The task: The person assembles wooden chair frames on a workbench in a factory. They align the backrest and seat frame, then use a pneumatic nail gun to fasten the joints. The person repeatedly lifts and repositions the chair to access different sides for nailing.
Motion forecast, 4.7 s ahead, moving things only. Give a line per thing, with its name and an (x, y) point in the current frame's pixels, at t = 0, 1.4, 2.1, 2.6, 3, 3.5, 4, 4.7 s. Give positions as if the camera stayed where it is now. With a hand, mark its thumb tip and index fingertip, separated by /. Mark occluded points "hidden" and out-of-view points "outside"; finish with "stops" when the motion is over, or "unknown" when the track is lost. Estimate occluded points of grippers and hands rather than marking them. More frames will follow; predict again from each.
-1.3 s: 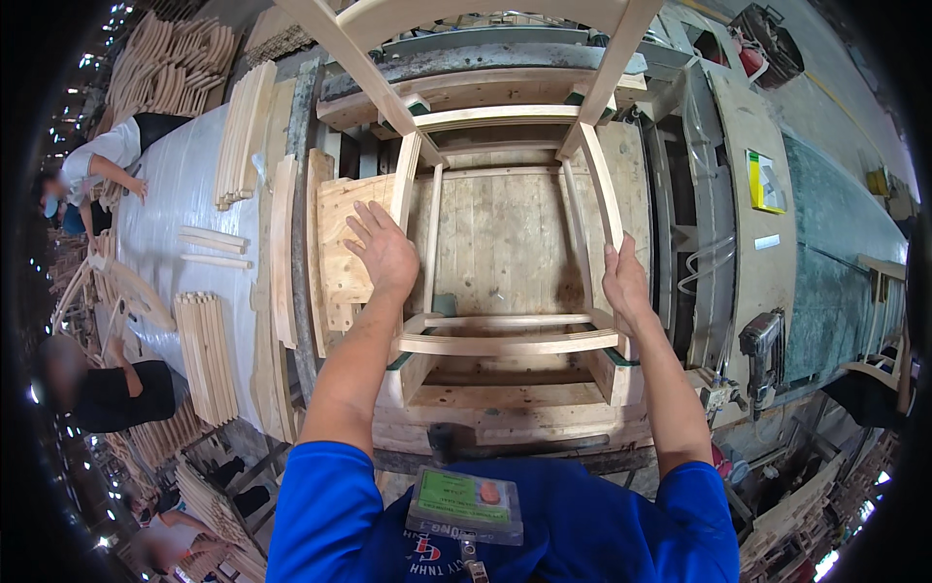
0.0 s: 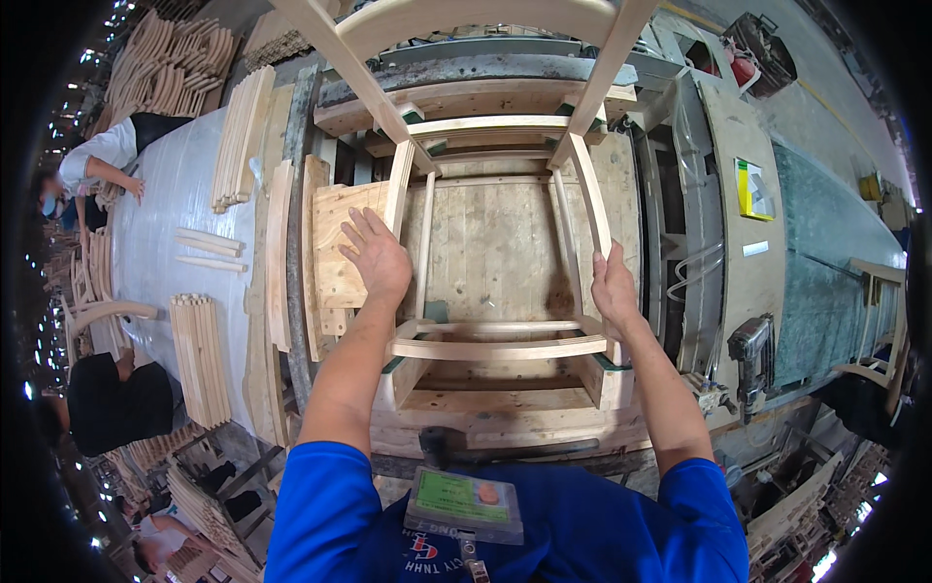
black rubber mallet: (450, 445) (725, 386) (538, 410) (474, 431) stops
pneumatic nail gun: (753, 360) (753, 360) (753, 360) (753, 360) (756, 353) (682, 308) (606, 309) (589, 281)
left hand: (391, 246)/(361, 210) (470, 305)/(456, 297) (478, 304)/(465, 296) (461, 315)/(453, 304) (550, 318)/(548, 299) (696, 346)/(692, 345) (635, 322)/(659, 323) (533, 279)/(573, 276)
right hand: (599, 255)/(605, 239) (701, 455)/(688, 453) (564, 460)/(578, 458) (736, 366)/(744, 354) (755, 356)/(773, 332) (669, 284)/(679, 309) (570, 284)/(587, 307) (573, 280)/(591, 266)

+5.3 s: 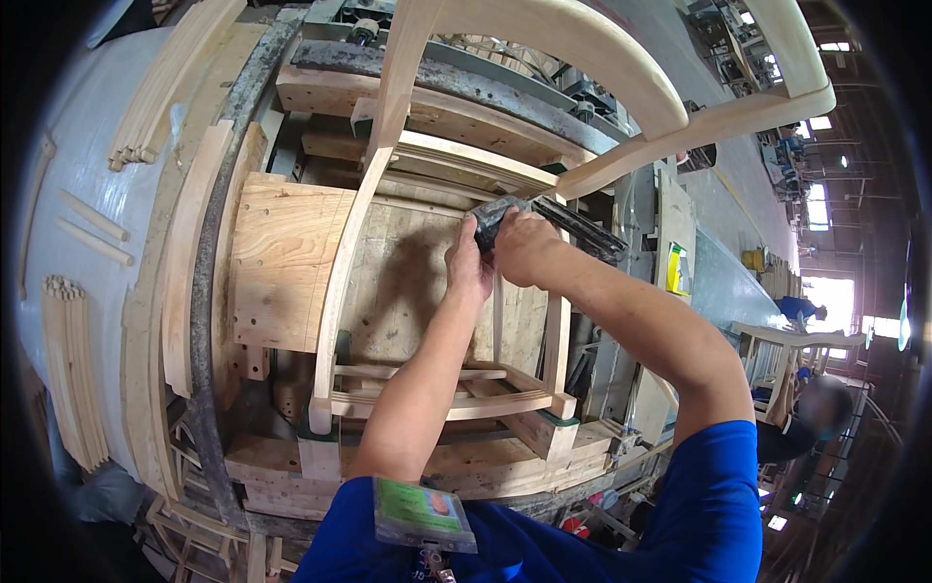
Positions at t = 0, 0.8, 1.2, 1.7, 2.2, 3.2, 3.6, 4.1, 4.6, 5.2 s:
pneumatic nail gun: (532, 230) (525, 230) (462, 176) (466, 177) (418, 371) (440, 286) (392, 251) (392, 255) (368, 339) (423, 303)
left hand: (468, 213)/(483, 216) (464, 225)/(480, 233) (399, 195)/(421, 192) (391, 196)/(421, 189) (391, 382)/(398, 383) (386, 228)/(362, 206) (363, 210)/(341, 191) stops
right hand: (512, 262)/(513, 219) (530, 275)/(521, 234) (462, 226)/(426, 208) (477, 229)/(427, 207) (428, 317)/(405, 338) (431, 262)/(428, 285) (387, 232)/(380, 248) (390, 228)/(389, 254) (363, 332)/(374, 321) (415, 277)/(404, 296)

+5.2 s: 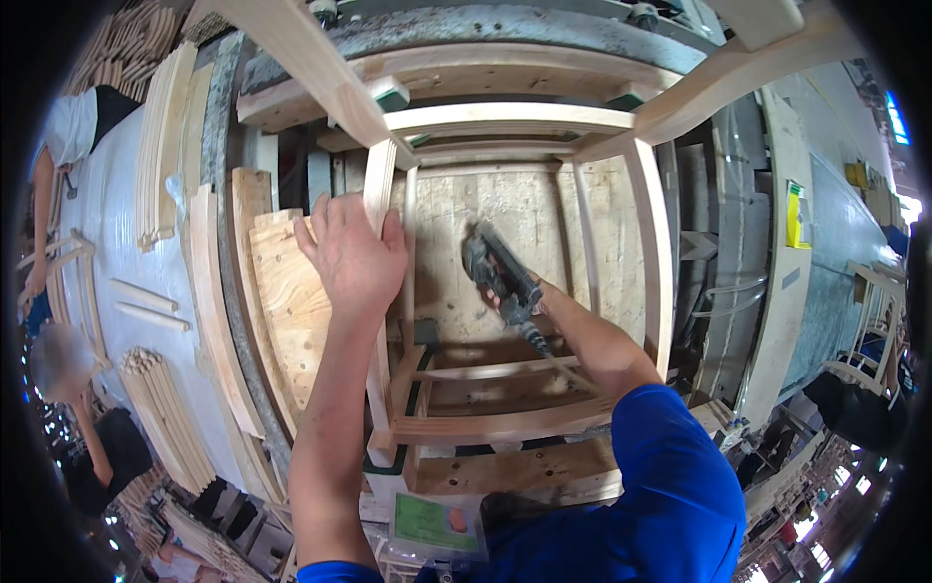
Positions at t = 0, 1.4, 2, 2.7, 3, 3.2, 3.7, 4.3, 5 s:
wooden chair frame: (513, 182) (513, 182) (513, 182) (513, 182) (513, 182) (513, 182) (513, 182) (513, 182) (596, 79)
pneumatic nail gun: (504, 280) (549, 289) (563, 295) (573, 297) (586, 339) (760, 343) (767, 385) stops
left hand: (388, 218)/(361, 202) (391, 214)/(367, 198) (396, 212)/(371, 194) (397, 213)/(372, 192) (379, 214)/(341, 173) (372, 260)/(330, 208) (370, 315)/(329, 263) (381, 309)/(344, 259) (363, 303)/(343, 241)
right hand: (489, 254)/(480, 277) (534, 301)/(535, 298) (549, 309)/(548, 304) (542, 301)/(541, 291) (629, 349)/(623, 320) (789, 369)/(800, 351) (773, 398)/(780, 390) (648, 315)/(659, 291) (698, 302)/(694, 281)

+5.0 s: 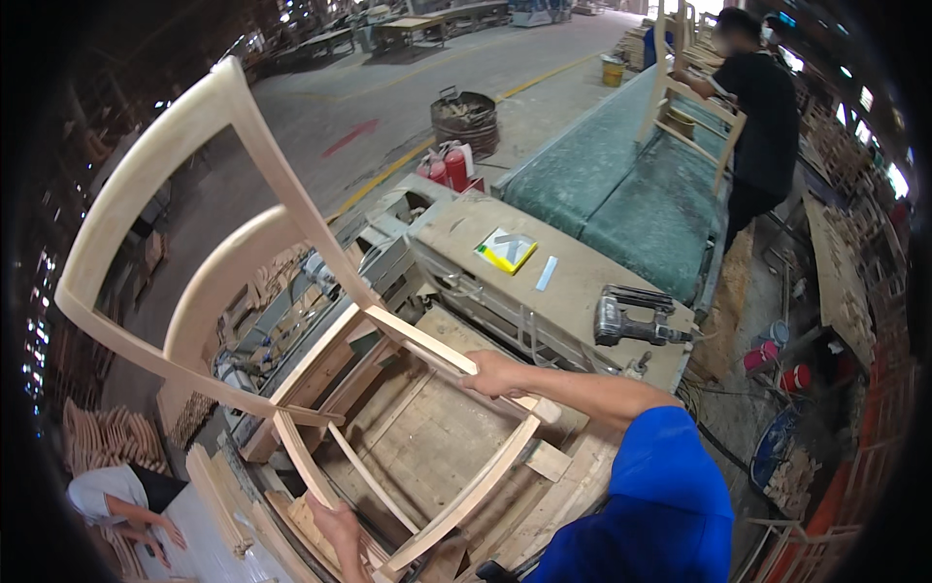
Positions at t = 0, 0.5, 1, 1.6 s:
wooden chair frame: (335, 364) (316, 342) (793, 426) (709, 102)
left hand: (337, 507)/(313, 488) (304, 559)/(271, 537) unknown
right hand: (457, 386)/(458, 377) (548, 387)/(542, 367) unknown

